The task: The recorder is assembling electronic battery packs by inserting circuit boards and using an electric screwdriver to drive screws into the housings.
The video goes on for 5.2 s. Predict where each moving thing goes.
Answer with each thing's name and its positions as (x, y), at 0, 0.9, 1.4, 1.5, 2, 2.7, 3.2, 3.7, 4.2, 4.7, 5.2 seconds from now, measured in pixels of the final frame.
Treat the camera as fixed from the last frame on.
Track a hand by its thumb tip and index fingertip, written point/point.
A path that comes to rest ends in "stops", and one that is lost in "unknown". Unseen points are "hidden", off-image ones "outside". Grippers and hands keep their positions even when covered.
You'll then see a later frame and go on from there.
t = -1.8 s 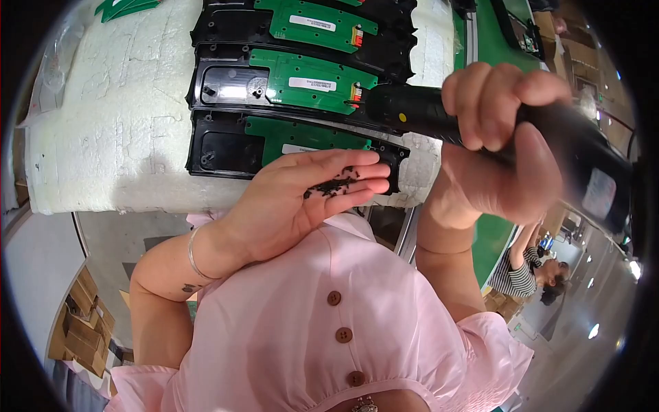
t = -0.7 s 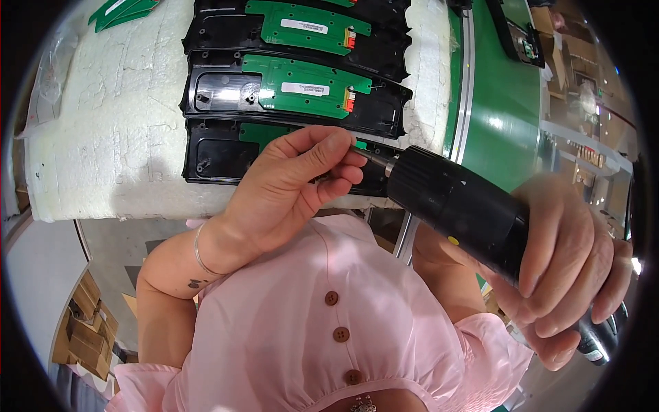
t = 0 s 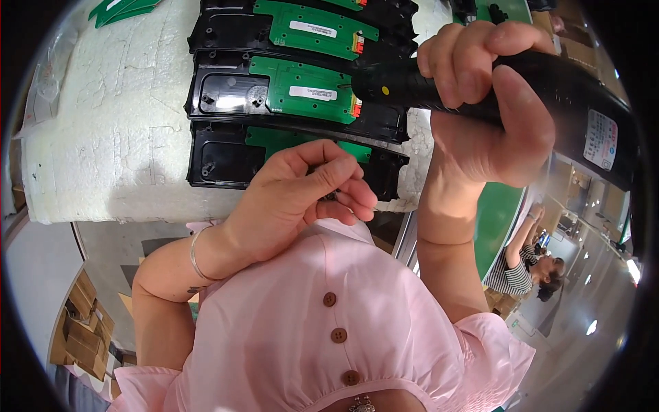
black electric screwdriver: (494, 95) (522, 114) (510, 215) (506, 221) (506, 230) (529, 119) (541, 108) (537, 208) (509, 70) (493, 36) (553, 96)
handful of small black screws: (329, 196) (321, 168) (331, 166) (336, 170) (347, 173) (348, 158) (356, 157) (366, 157) (336, 173) hidden hidden
black housing with green circuit board: (295, 95) (295, 95) (295, 95) (295, 95) (295, 95) (295, 95) (295, 95) (295, 95) (295, 95) (295, 95) (284, 70)
left hand: (342, 158)/(360, 172) (332, 125)/(367, 125) (337, 116)/(368, 125) (344, 120)/(375, 130) (352, 123)/(383, 139) (376, 156)/(390, 153) (370, 129)/(385, 127) (370, 110)/(392, 122) (347, 131)/(369, 149) (336, 123)/(352, 122) (336, 113)/(354, 116)
right hand: (517, 97)/(498, 30) (557, 130)/(568, 62) (561, 339)/(593, 292) (567, 323)/(588, 278) (553, 323)/(581, 292) (541, 115)/(538, 74) (551, 113)/(555, 78) (587, 299)/(615, 252) (518, 65)/(499, 10) (488, 13)/outside unknown

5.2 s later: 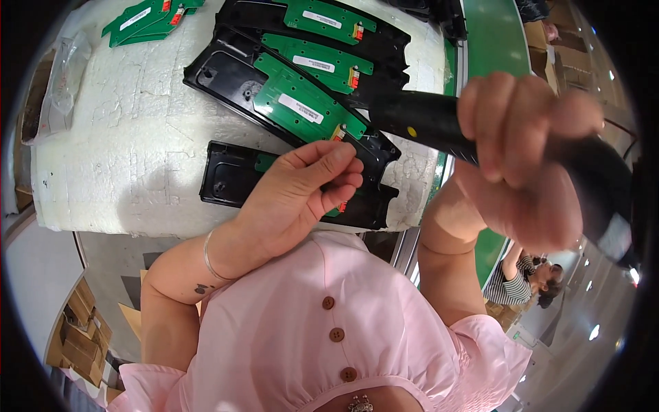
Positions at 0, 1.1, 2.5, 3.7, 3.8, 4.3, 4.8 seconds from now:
black electric screwdriver: (499, 139) (507, 139) (438, 95) (453, 96) (445, 83) (429, 55) (470, 169)
handful of small black screws: hidden hidden (292, 175) (325, 182) (319, 188) (294, 162) hidden
black housing with green circuit board: (289, 103) (304, 126) (301, 119) stops
left hand: (334, 145)/(349, 147) (221, 78)/(239, 69) (320, 165)/(337, 166) (325, 136)/(357, 140) (324, 147)/(354, 149) (324, 149)/(334, 149) (303, 137)/(319, 134)
right hand: (524, 191)/(564, 109) (531, 180)/(565, 133) (431, 95)/(424, 35) (457, 127)/(491, 44) (463, 83)/(450, 20) (415, 61)/(400, 14) (554, 299)/(610, 233)

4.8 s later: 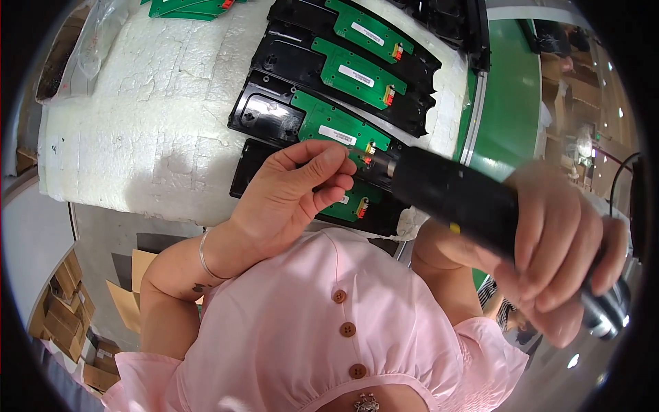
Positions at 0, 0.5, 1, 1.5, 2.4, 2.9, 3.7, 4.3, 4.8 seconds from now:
black electric screwdriver: (494, 216) (483, 239) (474, 192) (443, 169) (486, 230) (489, 222) (442, 63) (432, 39) (506, 211)
handful of small black screws: hidden hidden hidden (299, 194) hidden hidden (311, 202) hidden hidden
left hand: (327, 151)/(343, 150) (319, 147)/(336, 153) (321, 155)/(349, 151) (330, 188)/(341, 200) (312, 159)/(328, 147) (313, 154)/(333, 143) (323, 167)/(348, 176) (318, 165)/(338, 156) (342, 134)/(361, 131)
right hand: (548, 338)/(602, 290) (508, 353)/(558, 302) (548, 280)/(572, 238) (447, 188)/(456, 118) (536, 338)/(583, 297) (547, 318)/(591, 285) (460, 64)/outside (364, 17)/outside (566, 301)/(596, 260)

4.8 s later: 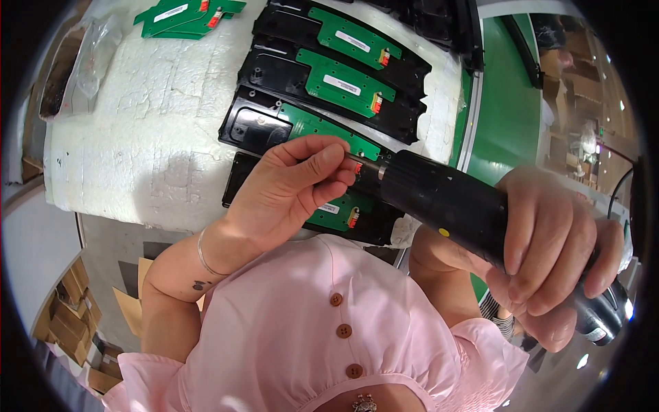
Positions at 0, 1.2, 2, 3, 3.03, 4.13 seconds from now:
black electric screwdriver: (489, 218) (484, 89) (498, 219) (495, 112) (495, 111) (500, 83)
handful of small black screws: hidden hidden (346, 184) hidden hidden (359, 178)
left hand: (325, 146)/(345, 143) (349, 146)/(365, 161) (348, 141)/(362, 155) (357, 151)/(370, 150) (355, 148)/(368, 146) (366, 151)/(386, 157)
right hand: (554, 312)/(589, 269) (472, 87)/(470, 44) (553, 299)/(583, 255) (485, 103)/(480, 75) (487, 106)/(486, 77) (507, 63)/(502, 38)

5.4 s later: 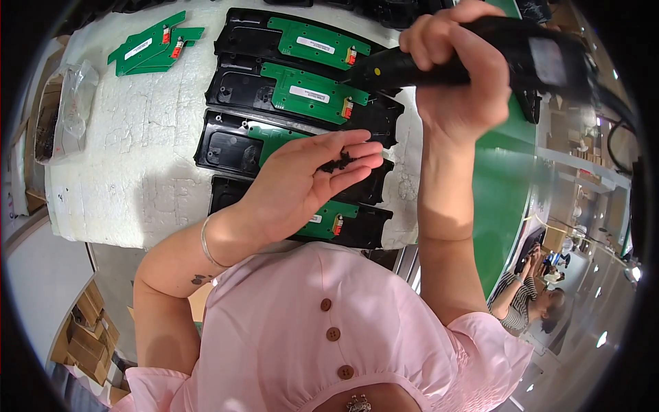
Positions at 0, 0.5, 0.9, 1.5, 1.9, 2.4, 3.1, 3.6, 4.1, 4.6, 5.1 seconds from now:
black electric screwdriver: (468, 57) (445, 28) (488, 71) (506, 183) (489, 90) (481, 73) (481, 197) (415, 47) (375, 22) (458, 186) (419, 26)
handful of small black screws: (337, 163) (337, 162) (337, 161) (337, 160) (338, 174) (328, 171) (310, 166) (306, 183) (279, 182) (287, 177) (295, 173)
left hand: (332, 125)/(363, 133) (340, 134)/(348, 144) (323, 117)/(336, 119) (335, 114)/(364, 132) (345, 138)/(368, 147) (336, 136)/(349, 136) (309, 122)/(327, 130) (306, 150)/(336, 150) (289, 148)/(313, 150) (271, 125)/(297, 126) (290, 138)/(324, 138)
right hand: (469, 34)/(467, 9) outside (492, 73)/(502, 27) (556, 237)/(588, 190) (486, 78)/(477, 53) (475, 66)/(470, 43) (549, 306)/(592, 248) (410, 44)/outside (289, 15)/outside (566, 312)/(610, 235) (404, 4)/outside

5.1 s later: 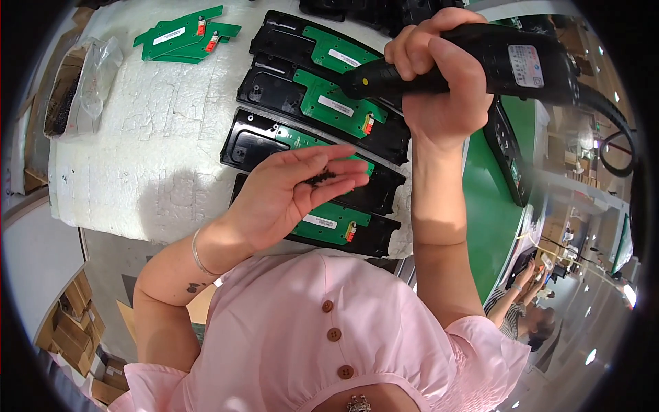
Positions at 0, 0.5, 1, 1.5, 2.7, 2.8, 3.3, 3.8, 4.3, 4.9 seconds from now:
black electric screwdriver: (458, 64) (439, 44) (489, 179) (486, 186) (462, 49) (494, 103) (489, 178) (464, 68) outside outside
handful of small black screws: (320, 178) (319, 175) (318, 171) (316, 167) hidden hidden hidden (310, 161) (304, 173) (290, 175)
left hand: (321, 144)/(349, 148) (326, 152)/(339, 153) (313, 124)/(331, 118) (316, 129)/(343, 133) (324, 137)/(336, 154) (319, 130)/(334, 144) (308, 123)/(325, 121) (312, 111)/(356, 129) (312, 143)/(341, 137) (297, 139)/(332, 147)
right hand: (451, 44)/(440, 16) (415, 20)/(418, 11) (551, 272)/(597, 213) (563, 289)/(592, 235) (466, 54)/(454, 18) (531, 134)/(556, 86) (569, 281)/(597, 219) (475, 63)/(484, 11) outside outside

